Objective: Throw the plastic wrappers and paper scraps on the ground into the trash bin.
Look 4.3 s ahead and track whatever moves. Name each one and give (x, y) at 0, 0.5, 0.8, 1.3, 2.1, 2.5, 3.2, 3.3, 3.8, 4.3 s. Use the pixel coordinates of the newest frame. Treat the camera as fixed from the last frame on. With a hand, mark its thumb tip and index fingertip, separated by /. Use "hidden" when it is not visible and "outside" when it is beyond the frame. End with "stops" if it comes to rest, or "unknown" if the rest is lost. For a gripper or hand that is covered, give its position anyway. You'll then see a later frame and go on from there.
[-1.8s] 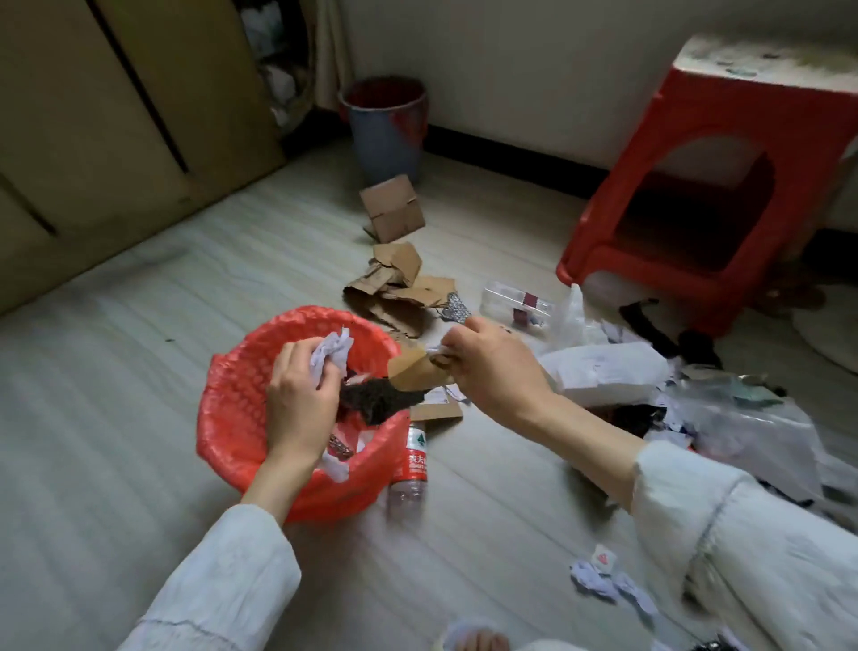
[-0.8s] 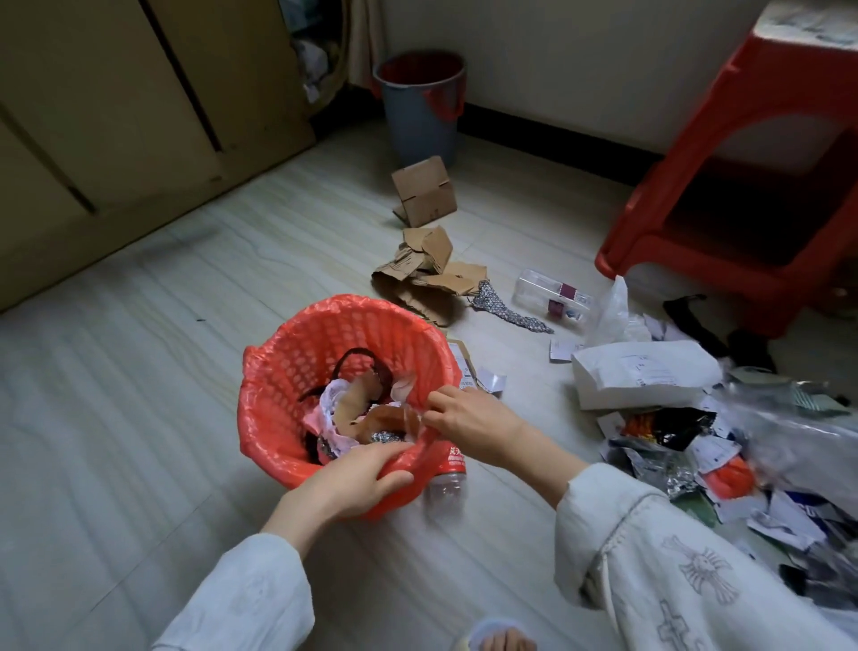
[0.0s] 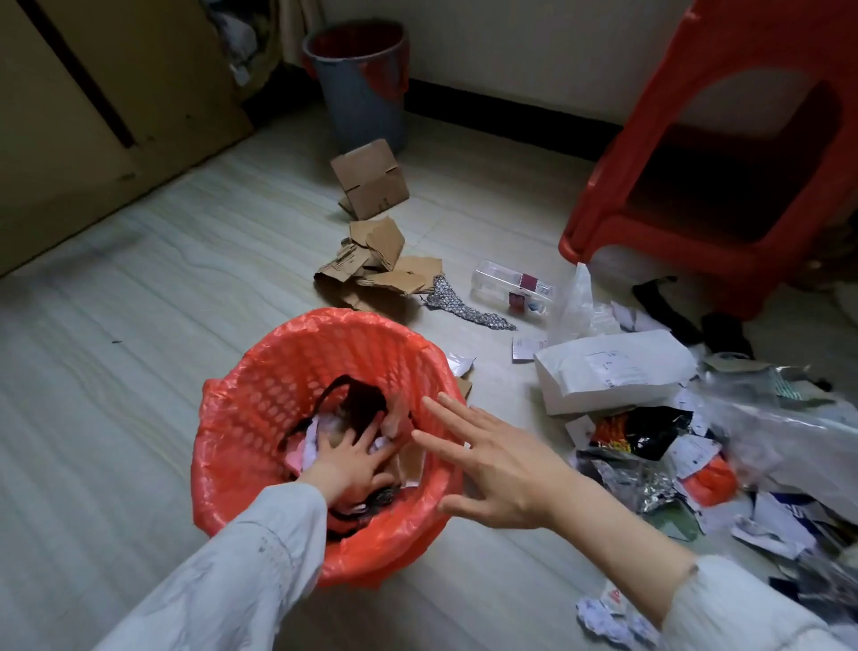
black and red snack wrapper: (641, 431) (641, 431) (641, 431) (641, 431) (693, 436) (641, 376) (396, 453) (410, 449) (376, 393) (390, 384)
left hand: (396, 469)/(402, 428) (389, 453)/(417, 424) (466, 409)/(475, 386) (506, 399)/(515, 369) (556, 400)/(560, 398) (511, 337)/(521, 313) (354, 427)/(392, 400) (386, 448)/(390, 430) (354, 395)/(370, 391) (361, 396)/(390, 383)
right hand: (435, 498)/(409, 425) (450, 482)/(424, 405) (538, 457)/(519, 390) (592, 482)/(610, 423) (677, 465)/(670, 457) (676, 391)/(660, 386) (414, 392)/(417, 408) (429, 378)/(434, 396) (384, 460)/(428, 343) (377, 468)/(430, 313)

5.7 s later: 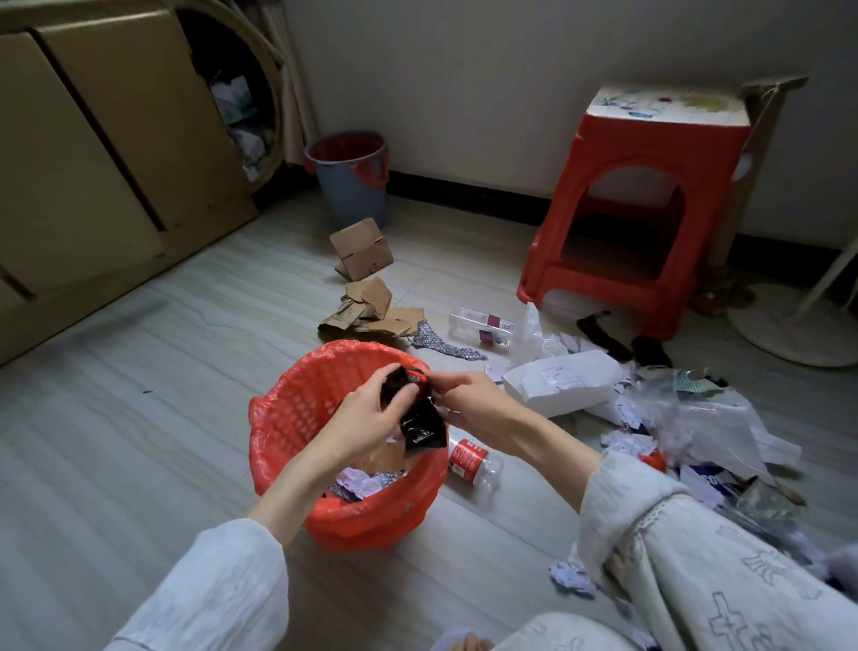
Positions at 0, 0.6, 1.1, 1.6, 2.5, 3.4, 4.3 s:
black and red snack wrapper: (416, 409) (369, 410) (369, 418) (368, 416) (420, 424) stops
small crumpled white paper scraps: (572, 577) (572, 577) (572, 577) (572, 577) (572, 577) (578, 574) (564, 480)
black foil snack bag: outside outside outside outside outside outside (698, 548)
left hand: (414, 386)/(408, 362) (360, 400)/(365, 385) (398, 449)/(381, 435) (394, 438)/(386, 433) (597, 436)/(608, 430) (546, 598)/(565, 582) (557, 487)/(555, 483)
right hand: (450, 408)/(410, 383) (449, 403)/(428, 390) (427, 426)/(430, 379) (431, 426)/(432, 384) (679, 484)/(670, 439) outside (663, 518)/(659, 518)

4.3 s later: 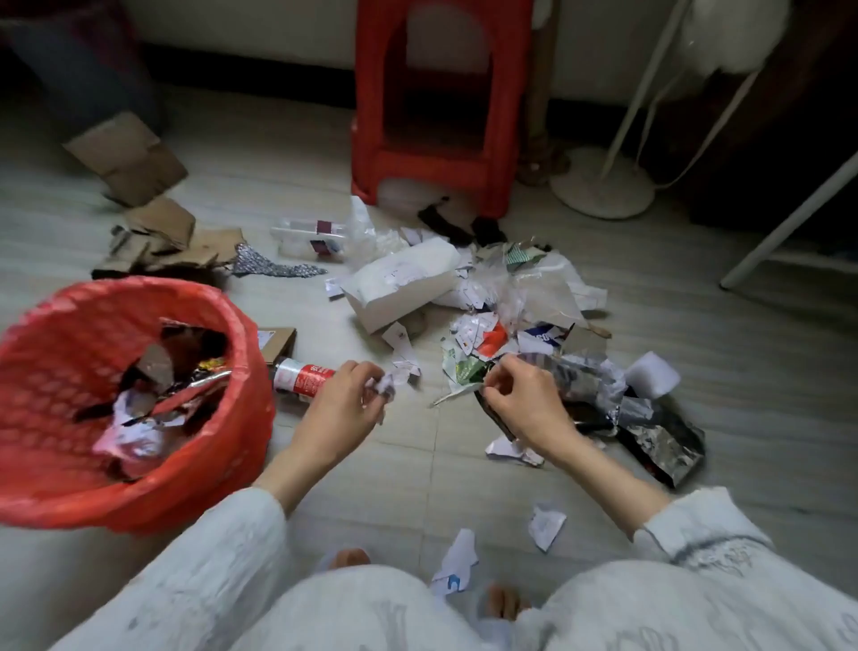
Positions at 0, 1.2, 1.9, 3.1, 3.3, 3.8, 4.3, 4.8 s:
small crumpled white paper scraps: (394, 377) (72, 433) hidden hidden hidden hidden hidden hidden
black foil snack bag: (516, 403) (150, 320) (197, 333) (177, 405) (175, 399) (142, 398) stops
white paper scrap with blue logo: (456, 562) (456, 562) (456, 562) (456, 562) (456, 562) (456, 562) (456, 562) (468, 535)
left hand: (386, 386)/(384, 383) (52, 409)/(95, 361) (183, 326)/(158, 288) (239, 433)/(237, 397) (235, 426)/(236, 392) (227, 331)/(251, 306) (462, 440)/(478, 421) (462, 568)/(474, 545)
right hand: (487, 385)/(484, 386) (129, 449)/(122, 423) (221, 361)/(217, 327) (212, 377)/(205, 329) (224, 378)/(214, 337) (338, 349)/(326, 303) (540, 424)/(531, 396) (531, 523)/(535, 491)

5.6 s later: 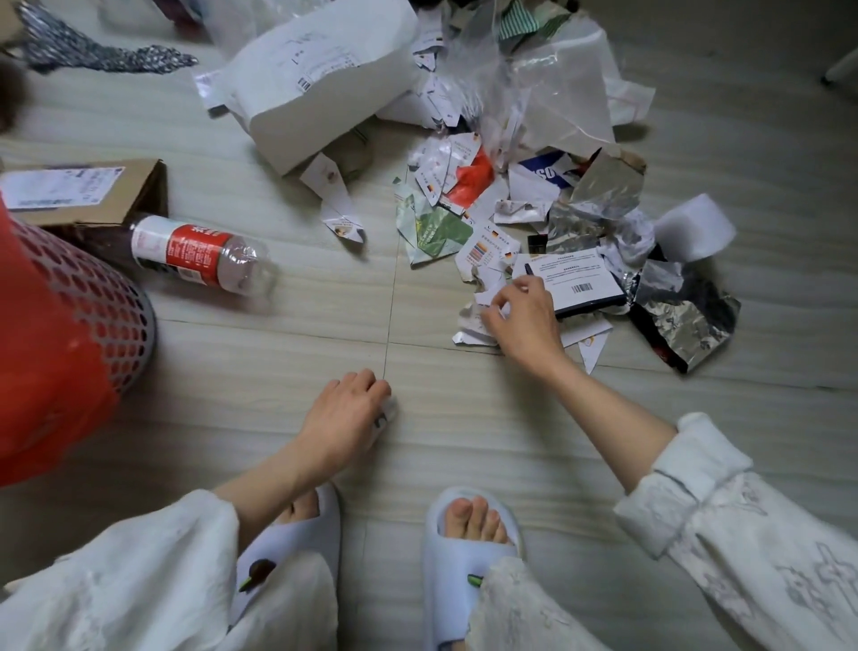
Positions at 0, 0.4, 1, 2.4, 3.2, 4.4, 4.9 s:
white paper scrap with blue logo: (383, 416) (361, 428) outside hidden hidden hidden hidden
bunch of small white paper scraps: (493, 302) (462, 311) outside hidden hidden hidden hidden
green and white paper scraps: (432, 226) (432, 226) (432, 226) (432, 226) (415, 282) outside outside
black packet with white label: (575, 281) (575, 281) (575, 281) (575, 281) (545, 291) outside outside
left hand: (362, 438)/(371, 416) (372, 411)/(369, 402) outside (441, 291)/(479, 251) (398, 323)/(410, 308) outside outside
right hand: (489, 305)/(494, 304) (471, 306)/(473, 297) outside (505, 297)/(549, 244) (495, 317)/(522, 275) outside outside

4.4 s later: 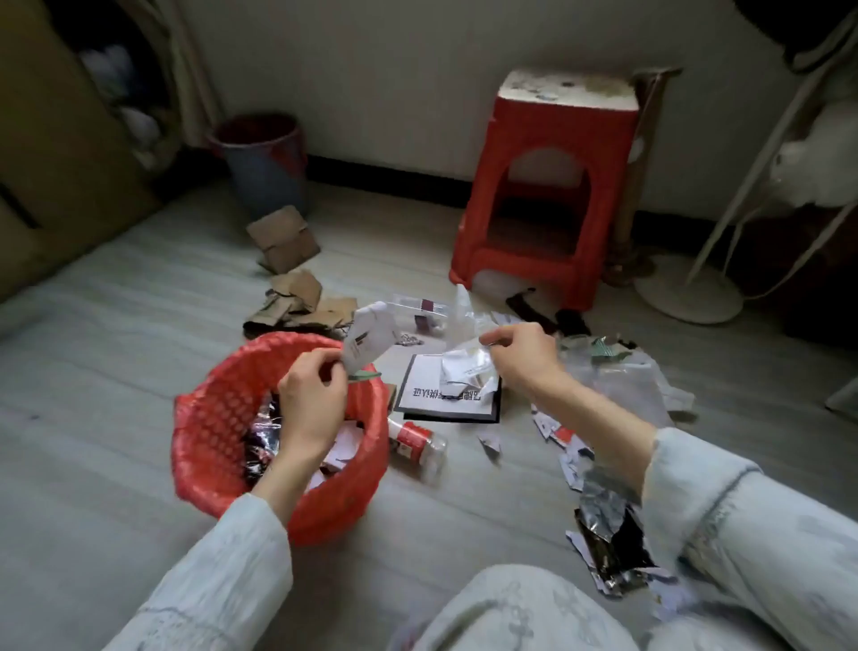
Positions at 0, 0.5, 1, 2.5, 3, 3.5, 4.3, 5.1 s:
green and white paper scraps: (366, 342) (305, 413) (255, 471) stops
black packet with white label: (449, 385) (319, 434) stops
torn black and silver foil wrapper: (614, 534) (614, 534) (614, 534) (614, 534) (614, 534) (589, 514) (564, 430) (539, 417)
printed white card scraps: (587, 557) (587, 557) (587, 557) (587, 557) (659, 594) (641, 585) (575, 541) (583, 486)
left hand: (333, 362)/(342, 352) (274, 403)/(278, 377) (343, 465)/(343, 428) (619, 468)/(627, 437) (611, 559)/(623, 510) (583, 557)/(576, 527) (539, 449)/(544, 445) (512, 430)/(515, 436)
right hand: (502, 346)/(480, 337) (370, 396)/(373, 382) (363, 420)/(363, 377) (742, 485)/(737, 442) (669, 565)/(688, 549) (639, 578)/(659, 545) (602, 537)/(600, 517) (590, 476)/(594, 490)

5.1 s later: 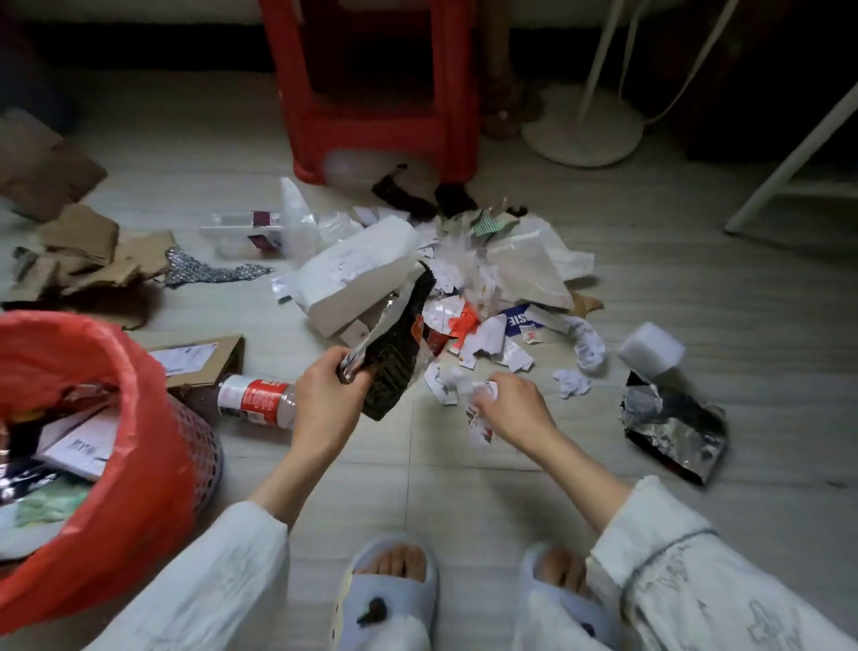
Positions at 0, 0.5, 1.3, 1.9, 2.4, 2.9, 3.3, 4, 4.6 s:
torn black and silver foil wrapper: (391, 342) outside outside outside hidden hidden hidden hidden hidden
printed white card scraps: (476, 403) (110, 345) hidden hidden hidden hidden hidden hidden hidden
long white paper tag scrap: (354, 333) (354, 333) (354, 333) (354, 333) (354, 333) (368, 372) (369, 387) (369, 398) (370, 398)
stack of torn white paper pieces: (489, 344) (489, 344) (489, 344) (489, 344) (489, 344) (459, 388) (472, 385) (461, 398) (459, 417)
left hand: (362, 368)/(357, 381) outside outside (326, 356)/(333, 323) (392, 366)/(374, 326) (351, 427)/(372, 395) (348, 443)/(367, 422) (354, 457)/(369, 434) (363, 486)/(374, 418)
right hand: (479, 391)/(486, 407) (229, 270)/(238, 291) outside/(47, 404) (432, 297)/(434, 308) (478, 346)/(493, 320) (437, 418)/(449, 375) (468, 384)/(456, 389) (475, 399)/(463, 395) (460, 413)/(465, 385)

